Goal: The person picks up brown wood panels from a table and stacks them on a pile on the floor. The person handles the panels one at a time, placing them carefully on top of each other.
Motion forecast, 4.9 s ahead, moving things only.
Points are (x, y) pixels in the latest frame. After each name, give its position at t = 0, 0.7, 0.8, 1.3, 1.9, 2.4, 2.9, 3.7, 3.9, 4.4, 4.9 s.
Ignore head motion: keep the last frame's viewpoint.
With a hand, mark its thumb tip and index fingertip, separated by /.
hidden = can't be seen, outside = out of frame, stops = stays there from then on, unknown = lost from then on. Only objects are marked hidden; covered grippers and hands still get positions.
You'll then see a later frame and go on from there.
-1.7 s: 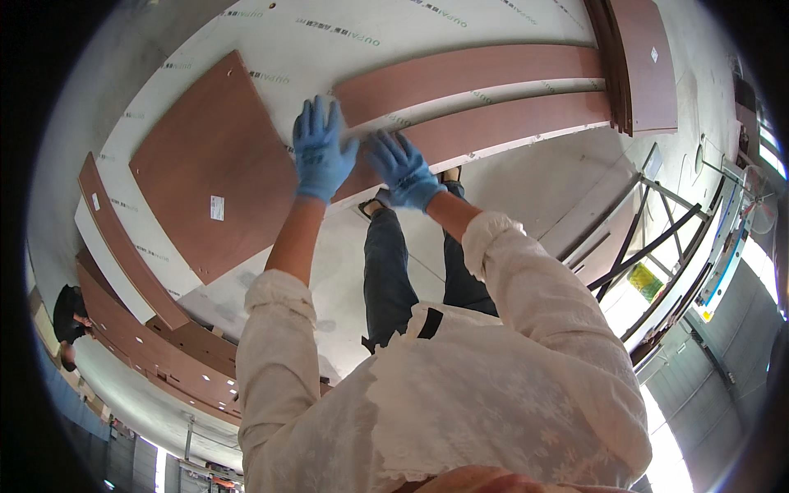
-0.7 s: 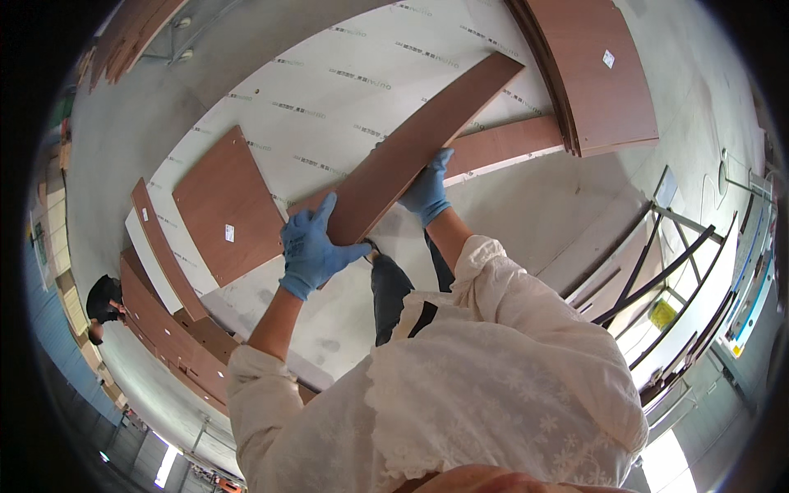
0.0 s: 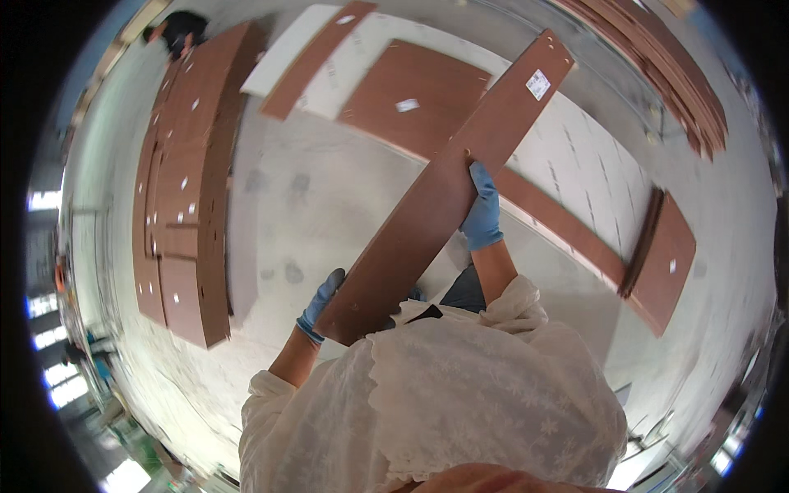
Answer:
long narrow brown panel: (446, 191) (178, 233) (162, 242) (151, 313) (139, 323) (142, 309) (153, 297) (158, 298) stops
left hand: (332, 269)/(374, 278) (197, 325)/(205, 316) (187, 332)/(194, 324) (182, 386)/(190, 384) (158, 384)/(167, 384) (152, 355)/(160, 355) (160, 332)/(169, 332) (175, 331)/(179, 333) stops
right hand: (477, 166)/(465, 152) (204, 179)/(204, 181) (185, 196)/(186, 198) (163, 295)/(167, 294) (147, 316)/(151, 316) (150, 305)/(155, 304) (161, 288)/(166, 287) (162, 282)/(162, 275) (167, 283)/(163, 272) unknown

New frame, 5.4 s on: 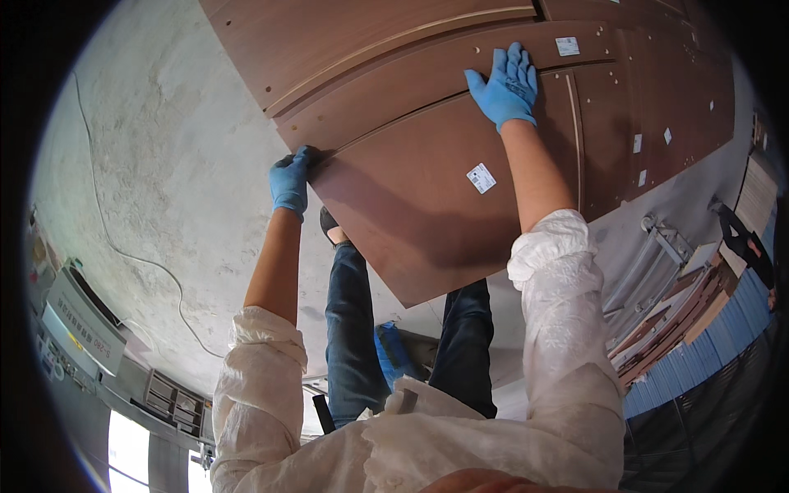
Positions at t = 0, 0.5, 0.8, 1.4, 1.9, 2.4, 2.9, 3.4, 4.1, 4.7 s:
long narrow brown panel: (438, 71) (438, 71) (438, 73) (439, 75) (419, 84) (415, 83) (422, 83) (441, 68) stops
left hand: (305, 149)/(308, 155) (305, 150)/(306, 155) (303, 150)/(305, 155) (302, 150)/(305, 154) (313, 144)/(314, 150) (302, 127)/(302, 133) (300, 128)/(303, 130) (263, 136)/(277, 141) (297, 281)/(301, 284) (359, 364)/(361, 364)
right hand: (470, 71)/(501, 46) (474, 71)/(502, 50) (475, 56)/(495, 23) (473, 55)/(494, 23) (472, 68)/(509, 41) unknown

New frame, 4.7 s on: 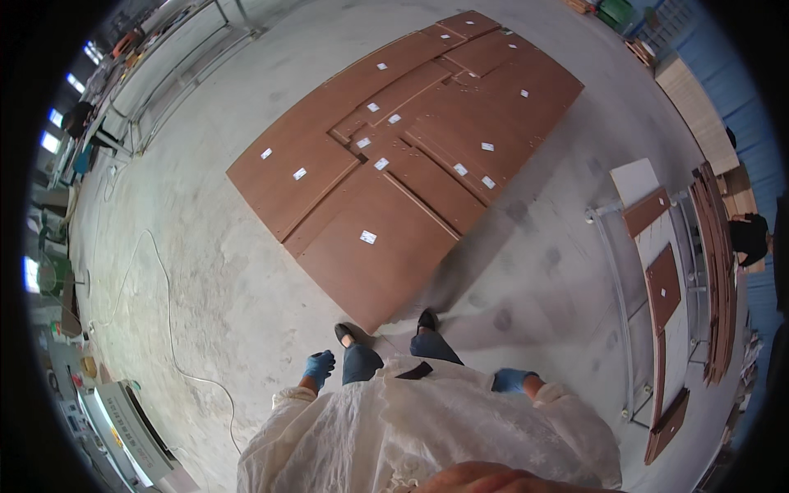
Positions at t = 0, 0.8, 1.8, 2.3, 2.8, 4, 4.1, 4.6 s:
left hand: (329, 349)/(332, 355) (336, 347)/(335, 355) (462, 307)/(460, 313) (519, 267)/(514, 269) (587, 355)/(578, 356) outside outside outside
right hand: (487, 387)/(485, 383) (486, 452)/(485, 447) (544, 429)/(539, 426) (518, 427)/(514, 427) (511, 451)/(504, 449) (538, 482)/(532, 476) (541, 491)/(538, 484) (579, 477)/(581, 470)

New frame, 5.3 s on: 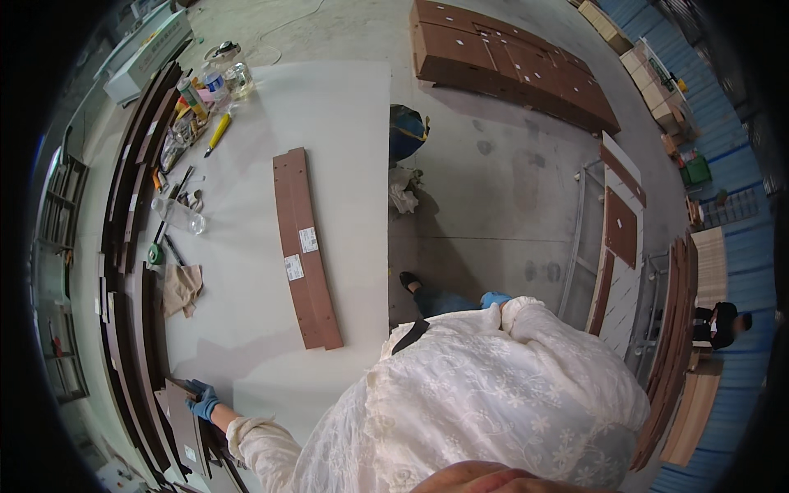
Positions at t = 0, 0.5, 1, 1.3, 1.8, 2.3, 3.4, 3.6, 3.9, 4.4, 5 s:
small grooved brown panel: (181, 419) (190, 391) (264, 285) (289, 283) (287, 298) (283, 298) (462, 141) (495, 112) (520, 95) (492, 47) outside
small plain brown panel: hidden hidden hidden hidden (196, 404) (185, 405) (365, 149) (393, 103) (408, 66) (447, 15) outside
small plain brown panel: hidden hidden (181, 423) (181, 423) (181, 416) (174, 421) hidden hidden hidden hidden outside
left hand: (182, 396)/(182, 385) (247, 391)/(242, 380) (323, 336)/(319, 320) (215, 383)/(190, 385) (199, 423)/(184, 420) (192, 429)/(177, 429) (363, 178)/(358, 168) (384, 120)/(379, 119) (404, 72)/(401, 75) (437, 15)/(439, 20) outside
right hand: (482, 309)/(485, 307) (408, 274)/(406, 274) (327, 274)/(330, 275) (346, 277)/(350, 276) (339, 288)/(349, 288) (334, 287)/(344, 290) (481, 165)/(483, 173) (510, 138)/(511, 147) (530, 114)/(528, 123) (501, 65)/(501, 71) outside

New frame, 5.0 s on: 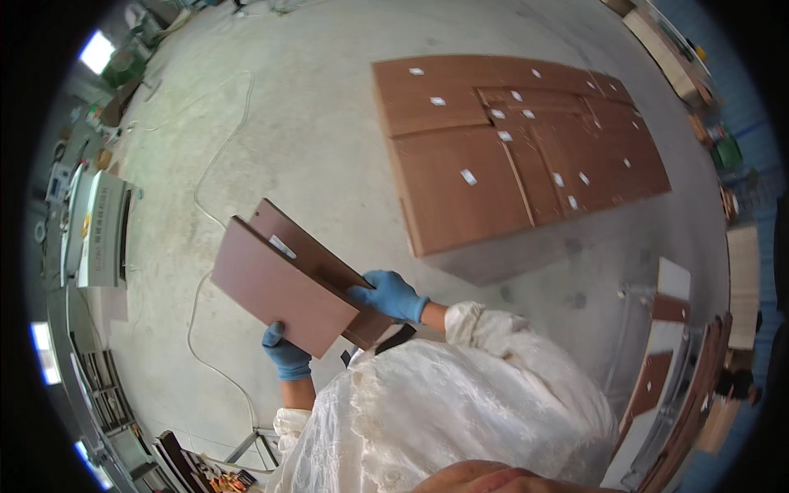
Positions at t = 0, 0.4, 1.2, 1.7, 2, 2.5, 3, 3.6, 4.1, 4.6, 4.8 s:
small grooved brown panel: (323, 267) (280, 183) (250, 40) outside outside outside outside outside (552, 13) (565, 33) (567, 37)
small plain brown panel: (281, 286) (245, 141) (244, 23) outside outside outside outside (560, 7) (582, 67) (579, 82) (583, 79)
small plain brown panel: (296, 261) (226, 83) hidden hidden hidden hidden hidden outside (572, 18) (581, 41) (584, 45)
left hand: (278, 328)/(284, 300) (226, 164)/(238, 152) (230, 27)/(236, 26) outside outside outside outside outside (564, 17)/(560, 20) (574, 38)/(570, 40) (577, 43)/(574, 45)
right hand: (353, 291)/(364, 292) (283, 154)/(288, 159) (262, 34)/(265, 34) outside outside outside outside (560, 7)/(559, 9) (583, 67)/(582, 71) (582, 83)/(581, 86) (583, 79)/(582, 82)

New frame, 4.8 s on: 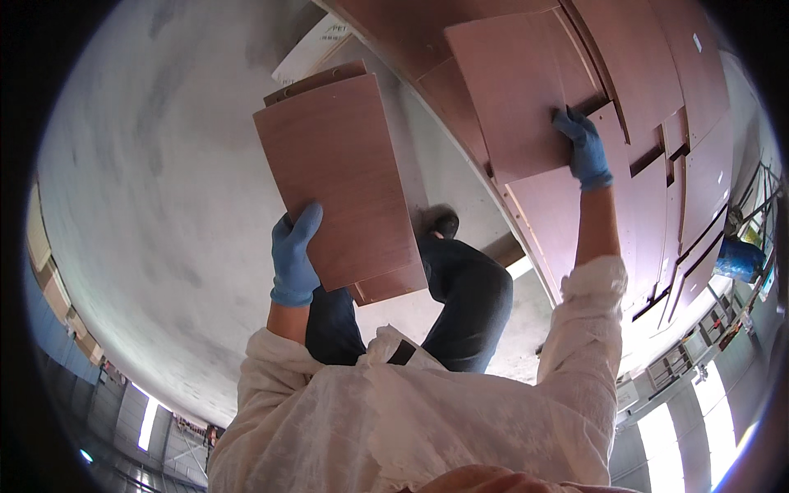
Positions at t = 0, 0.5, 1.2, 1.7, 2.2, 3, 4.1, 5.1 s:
small grooved brown panel: (388, 287) (396, 207) (423, 182) (461, 189) (502, 112) (509, 77) (512, 77) (507, 69)
small plain brown panel: (518, 96) (517, 84) (588, 200) (583, 209) stops
small plain brown panel: (339, 182) (333, 112) (374, 107) (411, 114) (343, 92) (340, 94) stops
left hand: (310, 207)/(323, 199) (299, 147)/(308, 122) (326, 110)/(351, 91) (364, 114)/(386, 94) (302, 111)/(322, 80) (297, 114)/(312, 85) (295, 110)/(309, 85) (294, 106)/(309, 83)
right hand: (557, 118)/(549, 109) (538, 117)/(531, 112) (595, 234)/(593, 224) (506, 201)/(507, 169) (522, 132)/(509, 126) (527, 87)/(518, 93) (451, 124)/(472, 89) (446, 116)/(471, 83)

